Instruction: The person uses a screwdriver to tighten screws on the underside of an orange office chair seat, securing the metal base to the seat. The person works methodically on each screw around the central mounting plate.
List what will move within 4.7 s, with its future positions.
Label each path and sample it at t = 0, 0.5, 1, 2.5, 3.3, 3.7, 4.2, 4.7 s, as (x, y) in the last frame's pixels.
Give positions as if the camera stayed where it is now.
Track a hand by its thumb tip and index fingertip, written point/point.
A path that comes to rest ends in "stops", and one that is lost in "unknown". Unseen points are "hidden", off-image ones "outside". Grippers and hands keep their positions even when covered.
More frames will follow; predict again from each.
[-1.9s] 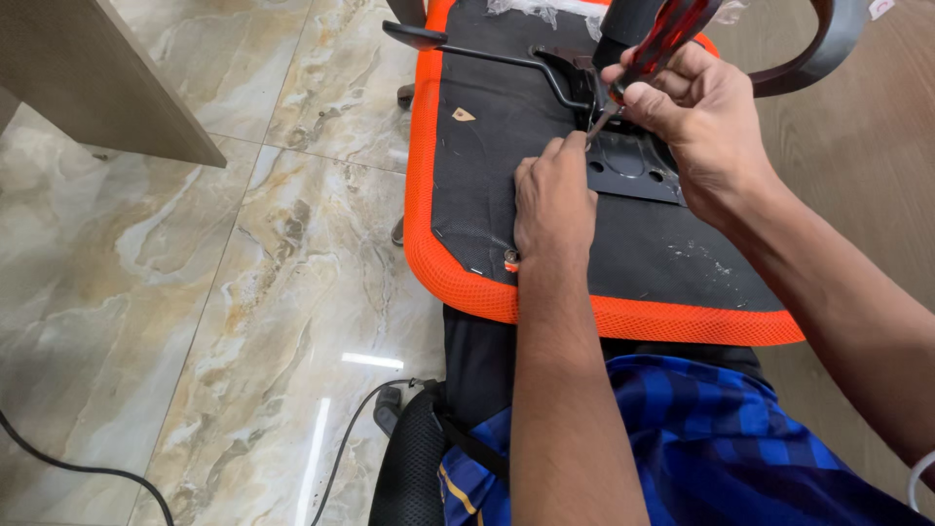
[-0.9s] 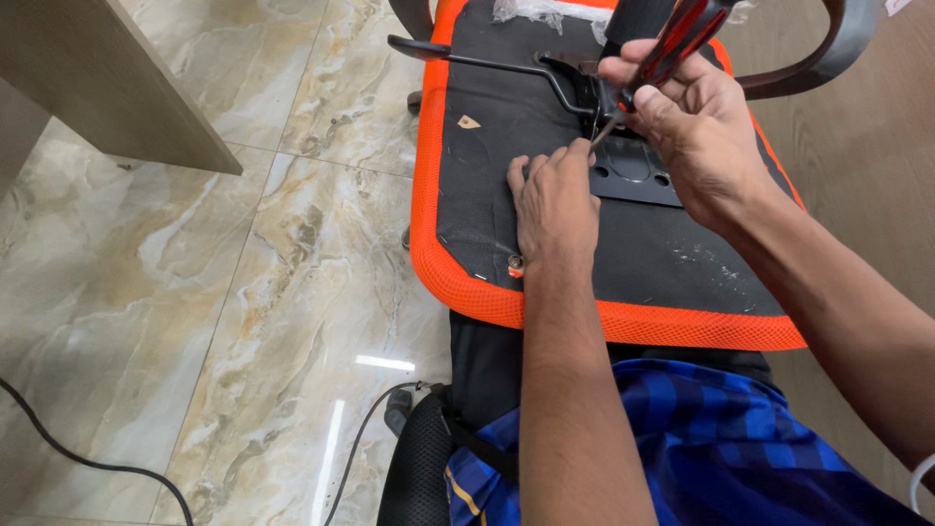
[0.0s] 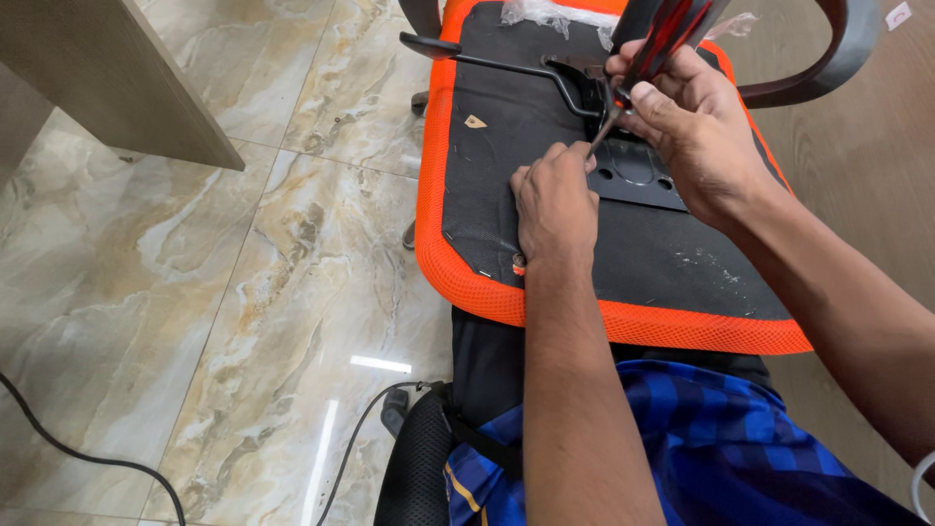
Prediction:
red and black screwdriver: (652, 56) (664, 66) (657, 62) (665, 67) (639, 67) (664, 72) (675, 80) (653, 73)
left hand: (584, 186)/(585, 155) (585, 190)/(586, 161) (589, 181)/(587, 149) (583, 184)/(587, 149) (583, 190)/(586, 153) (592, 191)/(589, 153) (590, 188)/(592, 153) (600, 173)/(593, 150)
right hand: (645, 100)/(639, 67) (647, 98)/(640, 66) (638, 95)/(637, 58) (641, 95)/(642, 59) (630, 96)/(625, 68) (619, 98)/(629, 75) (632, 103)/(655, 75) (641, 103)/(638, 68)

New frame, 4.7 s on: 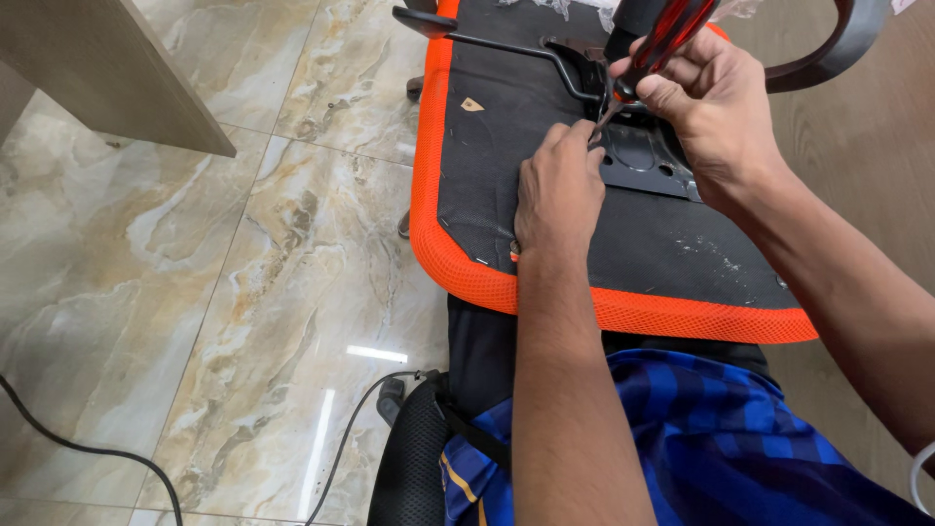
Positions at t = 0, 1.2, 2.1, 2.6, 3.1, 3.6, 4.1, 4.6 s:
red and black screwdriver: (653, 51) (641, 54) (639, 51) (562, 56) (577, 63) (588, 67) (684, 91) (759, 121)
left hand: (597, 157)/(589, 134) (585, 149)/(590, 162) (590, 141)/(592, 136) (555, 125)/(558, 118) (556, 130)/(557, 125) (556, 137)/(564, 124) (638, 151)/(640, 150) (690, 177)/(705, 161)
right hand: (640, 84)/(638, 45) (647, 35)/(636, 16) (624, 64)/(624, 32) (624, 111)/(608, 100) (607, 153)/(613, 111) (602, 151)/(604, 137) (657, 168)/(652, 144) (722, 191)/(725, 177)

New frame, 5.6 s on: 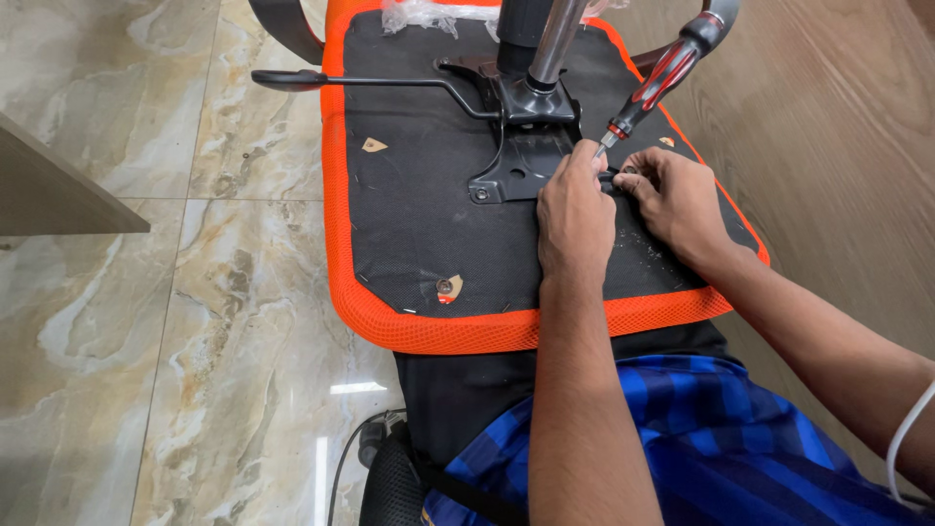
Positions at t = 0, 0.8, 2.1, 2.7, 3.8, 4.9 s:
red and black screwdriver: (636, 108) (631, 110) (626, 104) (617, 102) (644, 114) (632, 114)

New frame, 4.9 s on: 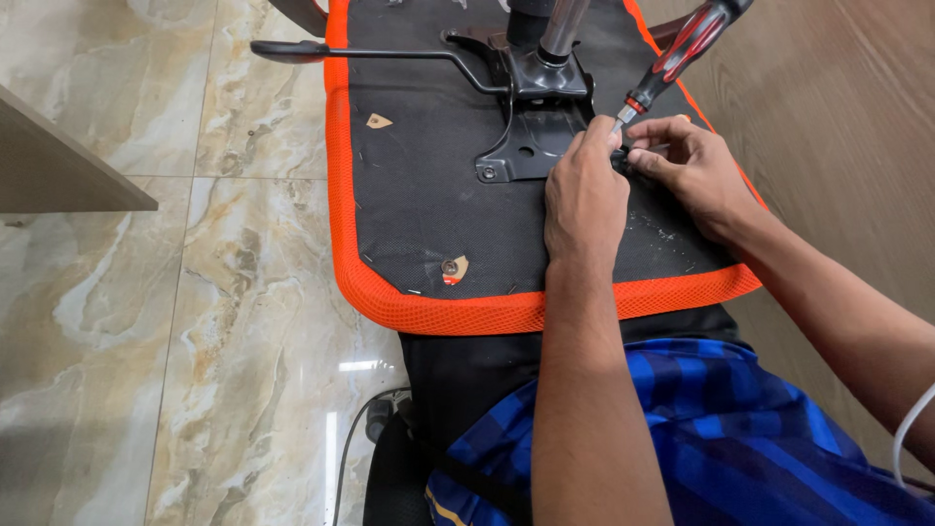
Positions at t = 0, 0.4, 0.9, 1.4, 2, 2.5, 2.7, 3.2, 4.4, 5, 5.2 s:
red and black screwdriver: (650, 86) (655, 84) (656, 84) (654, 85) (655, 85) (656, 86) (657, 88) (655, 86) (661, 82) (760, 52) (758, 47)
left hand: (606, 154)/(612, 134) (610, 152)/(615, 137) (610, 153)/(614, 137) (604, 154)/(612, 137) (610, 150)/(615, 137) (608, 151)/(614, 134) (610, 149)/(614, 142) (609, 150)/(614, 139) (613, 152)/(622, 138) (649, 167)/(644, 141) (644, 173)/(641, 141)
right hand: (636, 158)/(634, 140) (632, 151)/(642, 149) (635, 158)/(635, 144) (636, 156)/(637, 152) (632, 151)/(633, 143) (636, 155)/(631, 151) (628, 154)/(643, 159) (636, 157)/(633, 149) (679, 117)/(657, 109) (748, 62)/(739, 54) (739, 59)/(736, 52)

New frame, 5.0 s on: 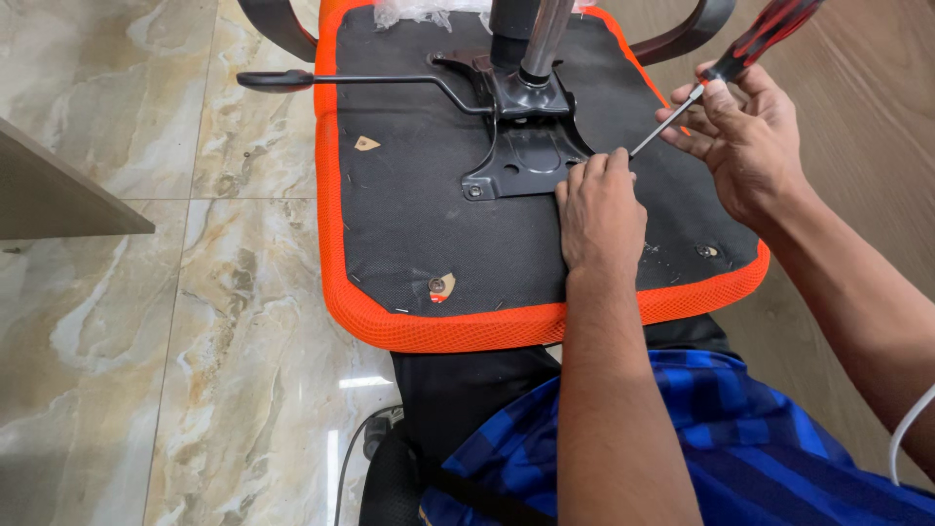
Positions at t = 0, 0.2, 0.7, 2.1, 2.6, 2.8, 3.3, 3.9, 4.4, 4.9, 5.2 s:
red and black screwdriver: (723, 70) (721, 65) (696, 61) (687, 51) (695, 50) (701, 54) (704, 56) (683, 55) (689, 60) (707, 60) (701, 58)
left hand: (626, 181)/(620, 156) (621, 187)/(617, 156) (645, 147)/(638, 119) (649, 142)/(638, 121) (652, 163)/(641, 125) (650, 163)/(641, 129) (651, 158)/(640, 126) (652, 162)/(640, 115) (654, 161)/(644, 117) (656, 175)/(639, 121) (640, 151)/(636, 117)
right hand: (712, 80)/(704, 73) (703, 77)/(701, 70) (663, 99)/(686, 52) (661, 69)/(694, 39) (664, 71)/(677, 39) (658, 65)/(687, 31) (667, 70)/(689, 40) (647, 83)/(657, 58) (652, 86)/(662, 55) (684, 82)/(685, 57) (691, 73)/(688, 46)

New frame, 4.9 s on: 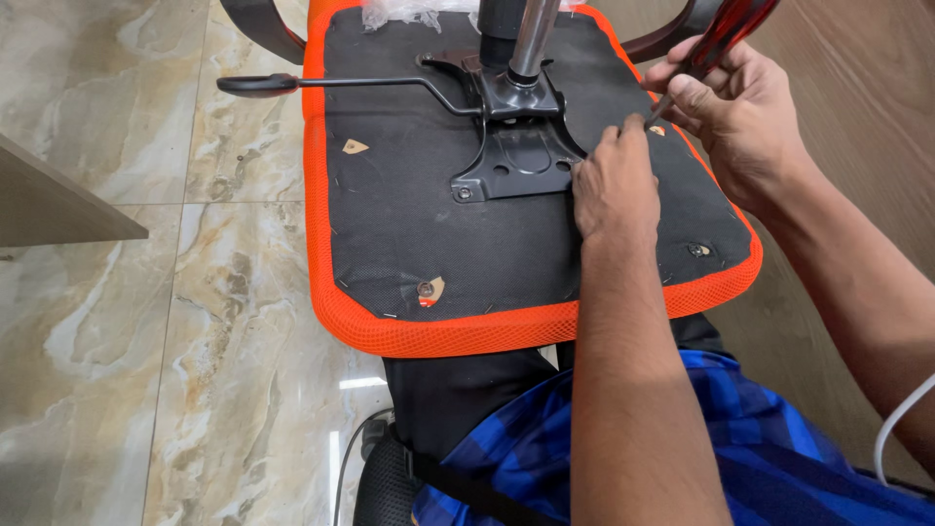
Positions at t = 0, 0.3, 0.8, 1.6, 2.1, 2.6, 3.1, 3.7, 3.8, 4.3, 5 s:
red and black screwdriver: (700, 60) (693, 58) (699, 60) (700, 62) (688, 57) (686, 59) (676, 60) (676, 60) (678, 61) (685, 64) (673, 64)
left hand: (650, 175)/(633, 121) (634, 152)/(630, 117) (643, 159)/(636, 126) (650, 179)/(635, 129) (643, 173)/(633, 134) (644, 168)/(631, 125) (639, 168)/(624, 122) (644, 172)/(626, 127) (650, 179)/(628, 126) (648, 179)/(630, 125) (633, 159)/(624, 127)
right hand: (677, 83)/(678, 57) (683, 73)/(680, 46) (663, 81)/(683, 49) (665, 73)/(699, 48) (677, 75)/(681, 45) (675, 82)/(675, 49) (677, 85)/(677, 50) (672, 80)/(674, 49) (669, 77)/(681, 51) (655, 85)/(667, 70) (673, 93)/(670, 66)

